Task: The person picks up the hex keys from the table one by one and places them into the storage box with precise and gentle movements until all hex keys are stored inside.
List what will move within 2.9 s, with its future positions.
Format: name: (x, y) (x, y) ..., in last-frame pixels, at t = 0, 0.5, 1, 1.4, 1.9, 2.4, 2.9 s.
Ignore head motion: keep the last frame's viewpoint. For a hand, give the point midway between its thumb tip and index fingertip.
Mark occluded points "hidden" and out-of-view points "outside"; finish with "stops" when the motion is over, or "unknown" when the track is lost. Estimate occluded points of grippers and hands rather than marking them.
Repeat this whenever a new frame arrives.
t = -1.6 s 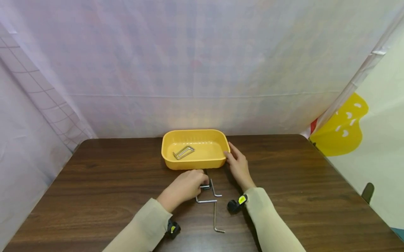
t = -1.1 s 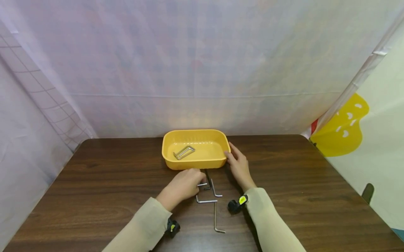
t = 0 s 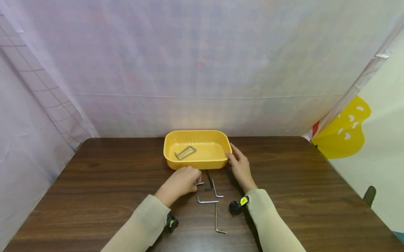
silver hex key: (199, 184) (197, 179) (198, 176) (198, 176) (201, 177) (201, 178) (197, 161)
left hand: (201, 183) (202, 179) (202, 176) (204, 176) (208, 174) (208, 174) (207, 159)

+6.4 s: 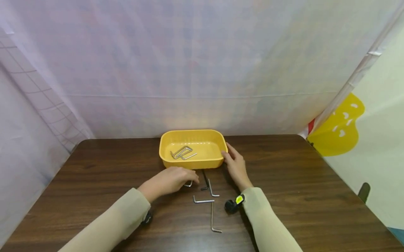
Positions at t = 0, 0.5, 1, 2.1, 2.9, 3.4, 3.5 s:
silver hex key: (191, 183) (189, 183) (188, 184) (186, 183) (188, 184) (195, 172) (195, 167)
left hand: (200, 179) (197, 181) (193, 181) (190, 183) (194, 183) (201, 170) (202, 165)

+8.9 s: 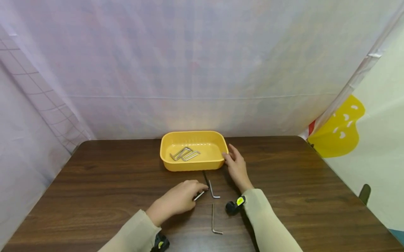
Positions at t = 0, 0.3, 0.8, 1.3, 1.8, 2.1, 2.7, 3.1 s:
silver hex key: (198, 197) (196, 197) (197, 195) (196, 195) (194, 194) (194, 193) (197, 173) (197, 151)
left hand: (206, 192) (204, 193) (207, 189) (205, 188) (200, 195) (202, 193) (204, 172) (207, 151)

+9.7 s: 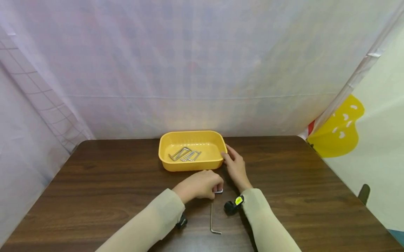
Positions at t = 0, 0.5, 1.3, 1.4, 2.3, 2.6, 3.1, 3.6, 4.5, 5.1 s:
silver hex key: (218, 191) (220, 183) (196, 146) (196, 146) (202, 151) (202, 155) stops
left hand: (221, 191) (219, 185) (205, 150) (204, 149) (209, 151) (211, 153) (207, 155) (206, 154) (208, 172) (210, 181)

